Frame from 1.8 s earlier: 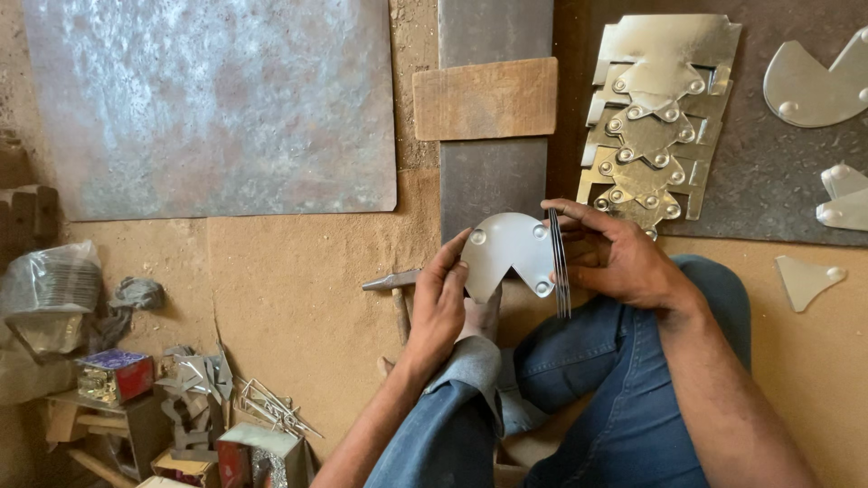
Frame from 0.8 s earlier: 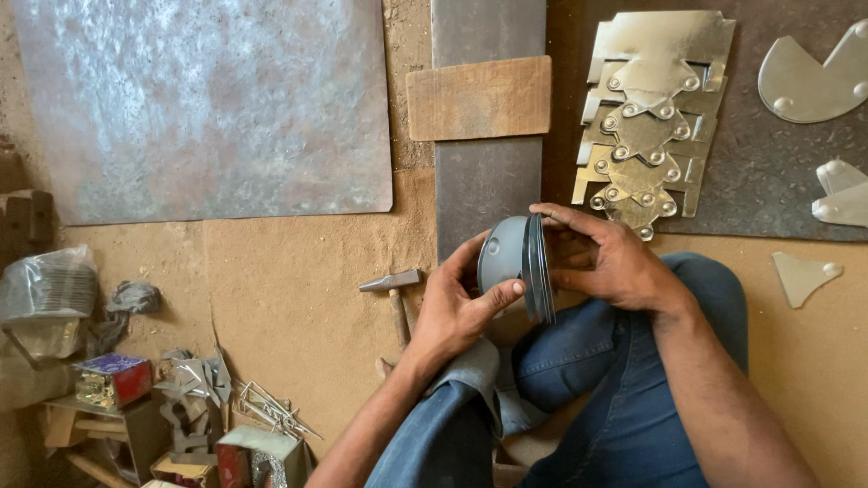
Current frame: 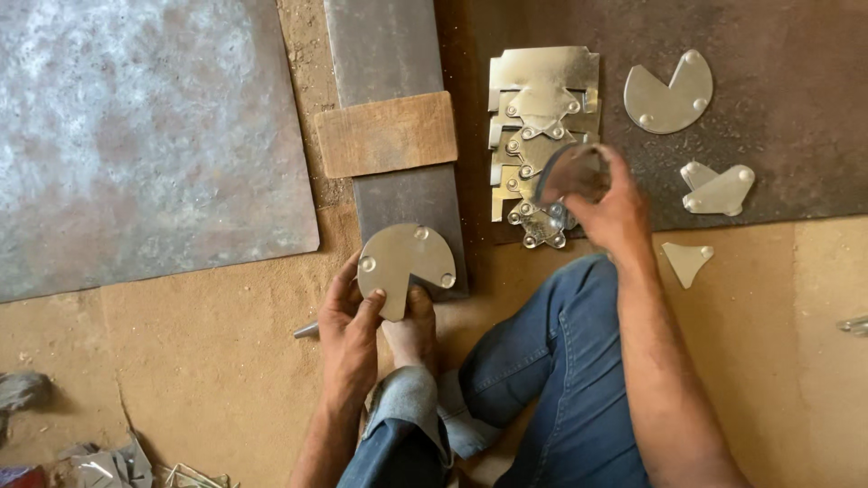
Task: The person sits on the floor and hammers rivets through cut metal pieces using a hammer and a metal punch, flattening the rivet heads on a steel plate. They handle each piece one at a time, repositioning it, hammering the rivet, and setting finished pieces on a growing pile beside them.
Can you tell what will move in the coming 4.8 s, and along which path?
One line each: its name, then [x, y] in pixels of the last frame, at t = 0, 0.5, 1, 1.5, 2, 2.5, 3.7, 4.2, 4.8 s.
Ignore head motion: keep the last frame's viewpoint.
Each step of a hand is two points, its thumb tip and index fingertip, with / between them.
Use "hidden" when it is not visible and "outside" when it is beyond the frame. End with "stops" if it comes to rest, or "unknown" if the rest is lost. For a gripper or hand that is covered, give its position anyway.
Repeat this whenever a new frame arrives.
notched round metal plate: [406, 262] [406, 259] [410, 258] [414, 258] [434, 260] [570, 178] [557, 183] stops
stack of notched round metal plates: [571, 174] [534, 183] [530, 179] [534, 178] [515, 183] stops
notched round metal plates with rivets: [669, 102] [669, 102] [669, 102] [669, 102] [669, 102] [669, 102] [674, 89] [499, 244] [398, 262]
left hand: [382, 293]/[365, 255] [377, 286]/[363, 250] [379, 285]/[368, 249] [384, 284]/[372, 250] [404, 295]/[389, 255] [410, 306]/[408, 276] [398, 318]/[399, 294] [418, 303]/[399, 258] [402, 254]/[387, 242]
right hand: [565, 198]/[596, 143] [545, 200]/[563, 146] [539, 203]/[564, 148] [541, 194]/[569, 145] [483, 258]/[475, 228] [589, 161]/[586, 141] [624, 91]/[742, 28] [516, 232]/[545, 198] [424, 241]/[458, 222]

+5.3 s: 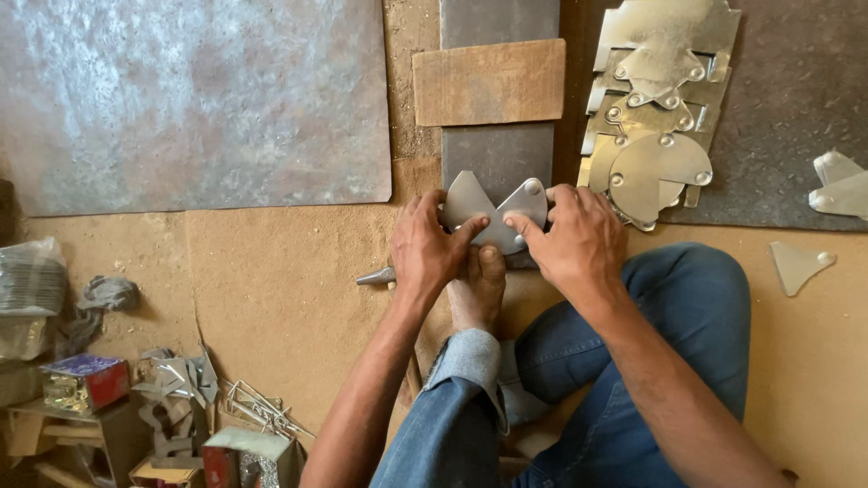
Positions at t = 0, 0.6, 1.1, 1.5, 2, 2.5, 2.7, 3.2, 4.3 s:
wooden-handled hammer: [381, 279] [395, 292] [392, 290] [468, 232] [404, 282] [342, 377] [413, 279] [379, 359] [496, 221]
dark metal punch: hidden hidden [591, 197] [538, 161] [492, 209] [458, 230] [455, 226] [527, 231] [535, 181]
left hand: [486, 223]/[445, 192] [418, 328]/[394, 307] [408, 337]/[391, 318] [451, 282]/[438, 258] [412, 315]/[394, 297] [363, 441]/[370, 405] [410, 333]/[397, 323] [386, 379]/[392, 381] [444, 281]/[430, 264]
right hand: [508, 222]/[551, 203] [545, 246]/[550, 227] [585, 203]/[577, 189] [540, 166]/[534, 158] [490, 215]/[481, 203] [475, 237]/[458, 227] [461, 230]/[448, 222] [526, 238]/[517, 231] [526, 184]/[518, 175]

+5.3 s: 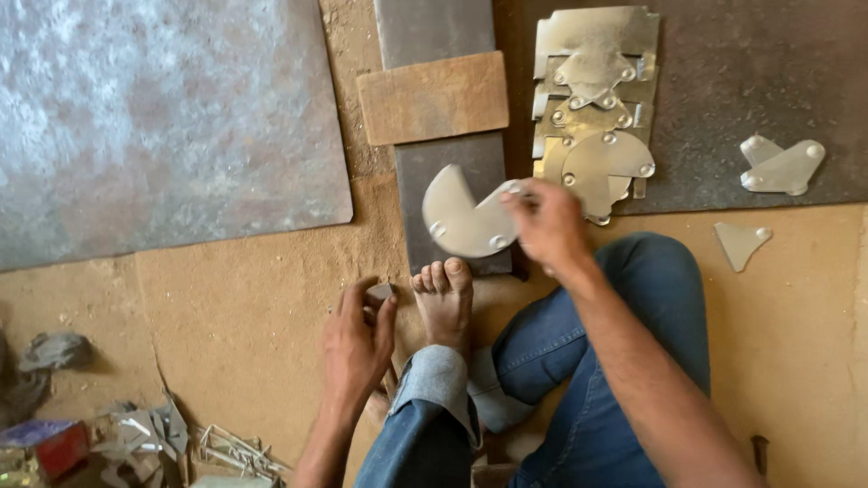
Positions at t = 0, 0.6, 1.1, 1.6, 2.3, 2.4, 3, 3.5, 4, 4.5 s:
notched round metal plates with rivets: [473, 221] [463, 274] [520, 290] [509, 291] [470, 282] [480, 280] [582, 181] [575, 177] [555, 190] [555, 190]
notched round metal plates with rivets: hidden hidden hidden [520, 292] [545, 238] [542, 248] [616, 175] [611, 180] [628, 162] [628, 162]
triangular metal plates with two rivets: [784, 168] [784, 168] [784, 168] [784, 168] [784, 168] [784, 168] [784, 168] [784, 168] [784, 168] [768, 176]
wooden-handled hammer: [380, 297] [364, 311] stops
left hand: [390, 302]/[373, 282] [441, 287]/[434, 249] [520, 332]/[515, 262] [509, 332]/[502, 269] [419, 276]/[426, 254] [432, 269]/[437, 247] [418, 268]/[413, 261] [434, 276]/[430, 282] [438, 275]/[434, 275] [438, 275]/[433, 270]
right hand: [503, 194]/[516, 188] [518, 331]/[519, 249] [514, 322]/[510, 239] [515, 319]/[506, 240] [557, 260]/[557, 200] [554, 251]/[545, 205] [607, 184]/[619, 158] [594, 167]/[606, 141] [714, 150]/[738, 127] [764, 173]/[812, 132]

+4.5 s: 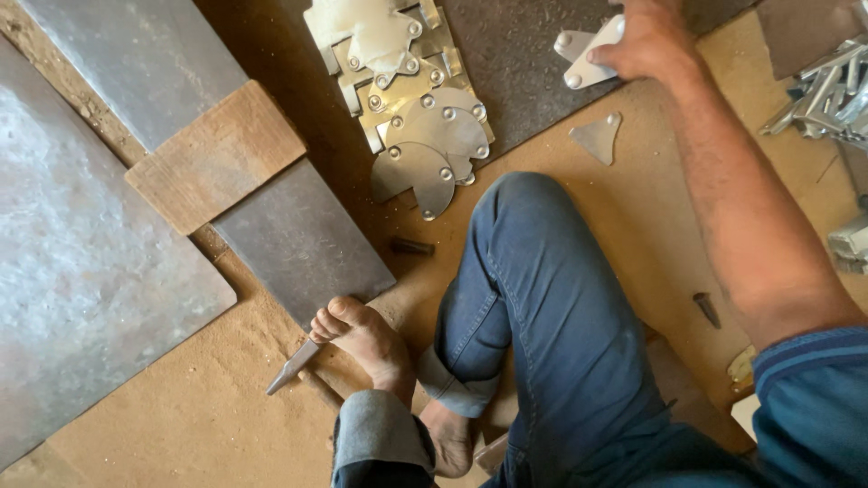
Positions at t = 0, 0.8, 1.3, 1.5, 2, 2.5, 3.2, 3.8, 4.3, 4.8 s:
triangular metal plates with two rivets: [597, 54] [418, 207] [365, 303] [372, 295] [349, 296] [293, 307] [306, 220] [296, 226] stops
triangular metal plates with two rivets: hidden [596, 51] [596, 51] [596, 51] [606, 46] [411, 203] [321, 268] stops
wooden-handled hammer: [305, 371] [305, 371] [305, 371] [305, 371] [305, 371] [305, 371] [305, 371] [292, 375] [285, 379] [212, 325]
dark metal punch: [411, 247] [411, 247] [411, 247] [411, 247] [411, 247] [411, 247] [411, 247] [415, 213] [235, 235] [253, 238]
left hand: [353, 299]/[347, 297] [342, 297]/[329, 285] [338, 321]/[336, 301] [348, 324]/[341, 302] [332, 323]/[327, 305] [277, 341]/[275, 321] [280, 229]/[274, 211] [328, 363]/[286, 356] [337, 408]/[324, 397] [275, 379]/[275, 390]
right hand: [588, 55]/outside [440, 195]/[440, 191] [359, 296]/[355, 284] [428, 209]/[418, 187] [587, 49]/[627, 3] [443, 175]/[438, 163] [383, 197]/[393, 186] [425, 220]/[422, 200] [261, 244]/[244, 231] [273, 244]/[251, 230]

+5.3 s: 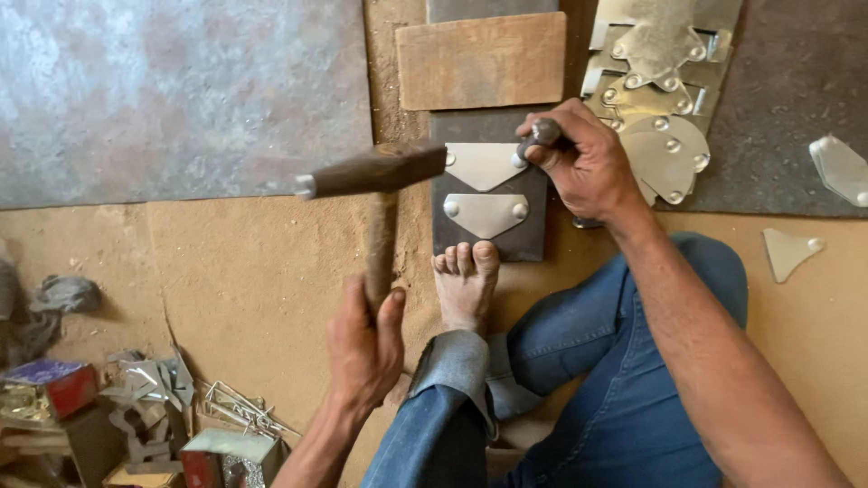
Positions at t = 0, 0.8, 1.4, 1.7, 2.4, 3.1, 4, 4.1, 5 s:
triangular metal plates with two rivets: [486, 213] [486, 213] [486, 213] [486, 213] [486, 213] [486, 213] [532, 282] [517, 306] [516, 284]
wooden-handled hammer: [382, 206] [395, 235] [461, 271] [342, 251] [376, 258] [452, 307] [388, 280] stops
dark metal punch: [538, 138] [530, 201] [534, 206] [512, 198] [447, 209] [523, 217] [621, 294] [602, 313] [572, 283]
left hand: [393, 295]/[385, 286] [402, 308]/[392, 294] [428, 323]/[414, 302] [372, 319]/[365, 307] [386, 329]/[378, 326] [419, 322]/[415, 305] [426, 317]/[419, 294] [465, 323]/[463, 288] [518, 328]/[509, 263]
right hand: [521, 151]/[523, 131] [518, 215]/[514, 196] [524, 210]/[516, 195] [507, 207]/[502, 180] [451, 212]/[444, 193] [522, 220]/[513, 204] [576, 276]/[572, 269] [565, 298]/[556, 293] [519, 302]/[511, 256]

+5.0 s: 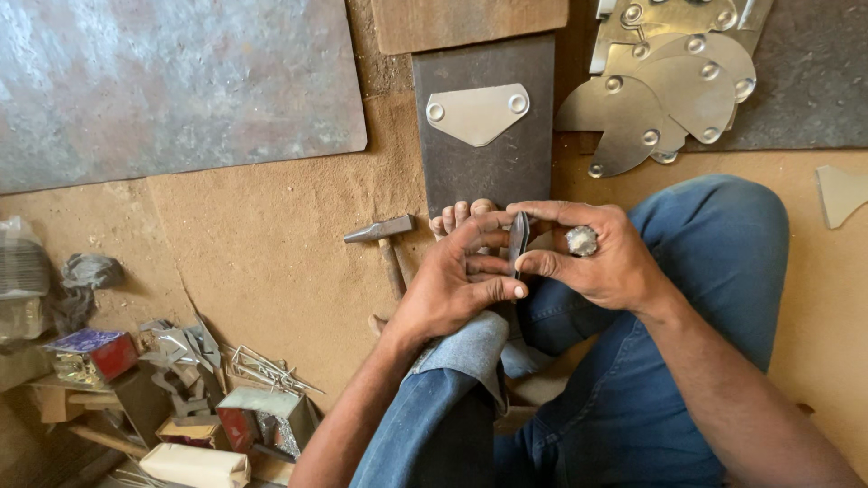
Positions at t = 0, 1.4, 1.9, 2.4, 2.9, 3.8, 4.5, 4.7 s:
triangular metal plates with two rivets: [477, 113] [477, 113] [477, 113] [477, 113] [477, 113] [483, 109] [469, 121] [492, 149]
triangular metal plates with two rivets: [519, 244] [498, 251] [504, 236] [517, 217] [514, 214] [696, 108] [641, 150] [620, 150]
dark metal punch: [580, 241] [572, 264] [578, 248] [594, 223] [590, 226] [771, 113] [711, 99] [695, 153]
left hand: [524, 291]/[514, 220] [508, 296]/[484, 224] [506, 266]/[493, 203] [504, 265]/[471, 196] [493, 254]/[473, 200] [450, 139]/[443, 94] [471, 152]/[452, 97] [471, 164]/[480, 150]
right hand: [525, 264]/[516, 212] [516, 274]/[510, 222] [530, 251]/[512, 208] [539, 218]/[527, 194] [535, 223]/[531, 184] [714, 111]/[719, 89] [683, 97]/[711, 78] [638, 135]/[635, 128]

